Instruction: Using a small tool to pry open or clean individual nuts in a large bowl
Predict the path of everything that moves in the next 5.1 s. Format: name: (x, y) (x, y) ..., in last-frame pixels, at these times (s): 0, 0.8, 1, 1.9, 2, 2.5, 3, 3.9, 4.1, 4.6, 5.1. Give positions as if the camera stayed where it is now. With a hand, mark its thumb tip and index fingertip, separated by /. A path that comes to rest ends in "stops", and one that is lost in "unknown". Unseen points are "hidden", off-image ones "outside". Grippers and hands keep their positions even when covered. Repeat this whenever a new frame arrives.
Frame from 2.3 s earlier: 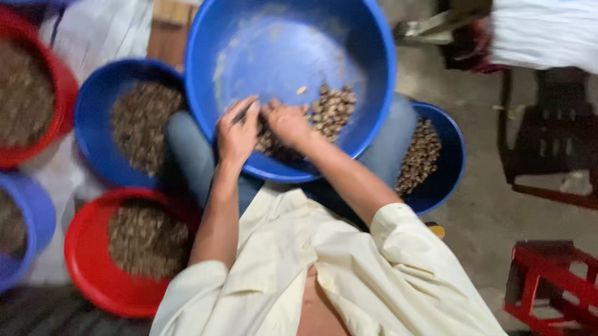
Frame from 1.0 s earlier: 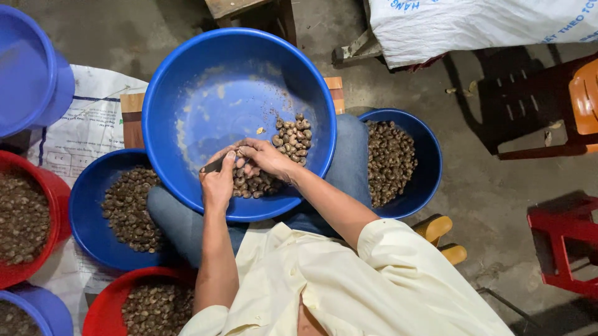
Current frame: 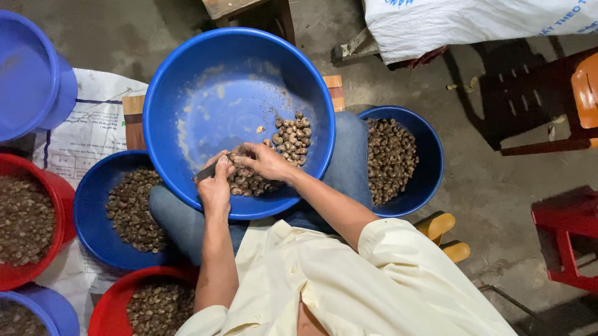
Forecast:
small dark knife: (207, 172) (211, 171) (207, 172) (214, 171) (218, 171) (220, 173) (212, 177) (197, 188) (196, 186) (203, 184) (214, 173)
handful of brown cashew nuts: (237, 159) (241, 156) (239, 157) (326, 119) (366, 117) (396, 149) hidden hidden hidden hidden hidden
left hand: (224, 157)/(225, 152) (229, 158)/(230, 153) (224, 157)/(226, 153) (232, 161)/(235, 157) (237, 162)/(240, 158) (239, 167)/(242, 163) (230, 164)/(230, 159) (212, 172)/(214, 166) (208, 172)/(213, 165) (213, 171)/(217, 165) (225, 162)/(229, 155)
right hand: (235, 159)/(235, 157) (239, 160)/(239, 150) (240, 162)/(238, 152) (314, 119)/(317, 107) (355, 114)/(362, 103) (388, 143)/(399, 138) (254, 187)/(250, 172) (262, 219)/(266, 218) (244, 205)/(255, 197) (232, 175)/(229, 167) (235, 162)/(237, 167)

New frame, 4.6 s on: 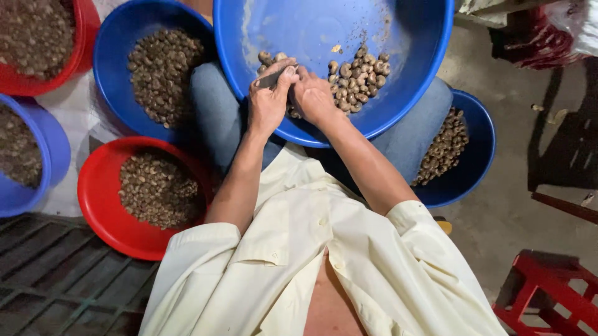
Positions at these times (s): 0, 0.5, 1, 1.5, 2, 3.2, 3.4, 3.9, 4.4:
small dark knife: (270, 79) (287, 72) (286, 73) (285, 71) (289, 72) (285, 66) stops
handful of brown cashew nuts: hidden (315, 86) (318, 77) (319, 71) (318, 71) hidden hidden hidden hidden
left hand: (289, 70)/(294, 65) (306, 66)/(313, 59) (312, 66)/(316, 61) (310, 63)/(315, 58) (313, 67)/(318, 60) (303, 59)/(307, 53) (301, 56)/(305, 50) (300, 58)/(305, 53) (303, 61)/(308, 54)
right hand: (291, 84)/(292, 74) (312, 72)/(309, 78) (321, 68)/(321, 71) (324, 66)/(323, 60) (323, 67)/(322, 58) (387, 88)/(391, 72) (315, 103)/(318, 86) (309, 107)/(305, 93) (311, 112)/(317, 108)

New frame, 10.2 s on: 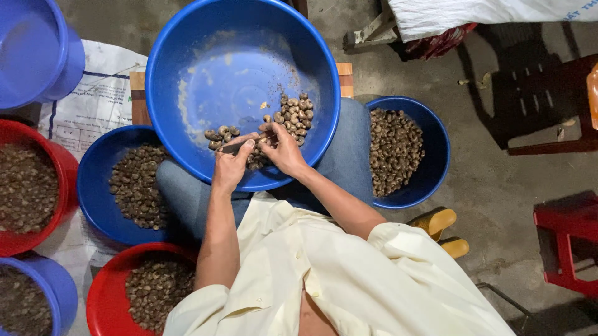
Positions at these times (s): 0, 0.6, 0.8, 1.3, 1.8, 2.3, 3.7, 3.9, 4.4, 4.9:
handful of brown cashew nuts: (264, 139) (264, 139) (265, 138) (264, 138) (379, 108) (405, 130) hidden hidden hidden hidden
right hand: (261, 143)/(261, 128) (261, 144)/(261, 126) (262, 144)/(261, 127) (260, 145)/(261, 127) (370, 102)/(381, 95) (394, 128)/(409, 120) (342, 183)/(307, 187) (350, 179)/(319, 182) (308, 168)/(274, 171) (292, 135)/(268, 140)

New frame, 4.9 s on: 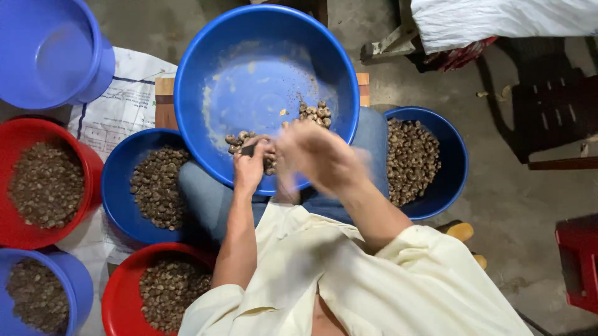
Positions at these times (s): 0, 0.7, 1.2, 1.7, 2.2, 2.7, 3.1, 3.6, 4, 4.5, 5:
handful of brown cashew nuts: hidden hidden hidden (273, 148) (274, 146) (327, 122) (419, 143) hidden hidden hidden hidden
left hand: (264, 141)/(268, 138) (252, 139)/(255, 134) (252, 139)/(256, 134) (263, 141)/(265, 134) (261, 140)/(265, 135) (259, 142)/(265, 139) (256, 142)/(264, 140) (261, 144)/(265, 139) (265, 145)/(267, 138) stops
right hand: (318, 138)/(293, 143) (279, 169)/(275, 164) (271, 165)/(275, 158) (268, 140)/(268, 135) (269, 142)/(269, 135) (315, 124)/(319, 112) (407, 138)/(424, 131) (312, 143)/(311, 132) (293, 158)/(289, 152) (291, 152)/(290, 146) (290, 163)/(292, 151)

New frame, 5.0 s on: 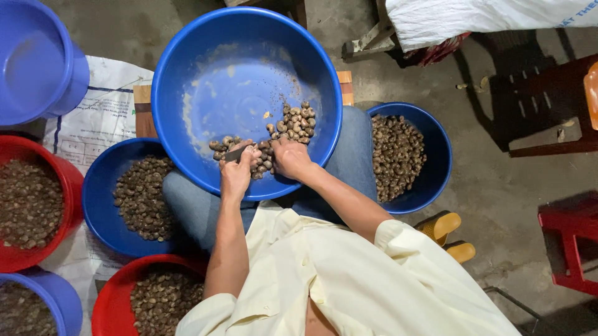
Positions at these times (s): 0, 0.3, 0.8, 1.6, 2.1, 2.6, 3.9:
handful of brown cashew nuts: hidden (276, 145) hidden hidden (268, 155) (263, 156) (262, 150)
right hand: (276, 163)/(277, 151) (273, 153)/(273, 142) (270, 164)/(267, 158) (272, 172)/(266, 164) (262, 155)/(262, 150) (260, 151)/(261, 149) (259, 147)/(260, 144)

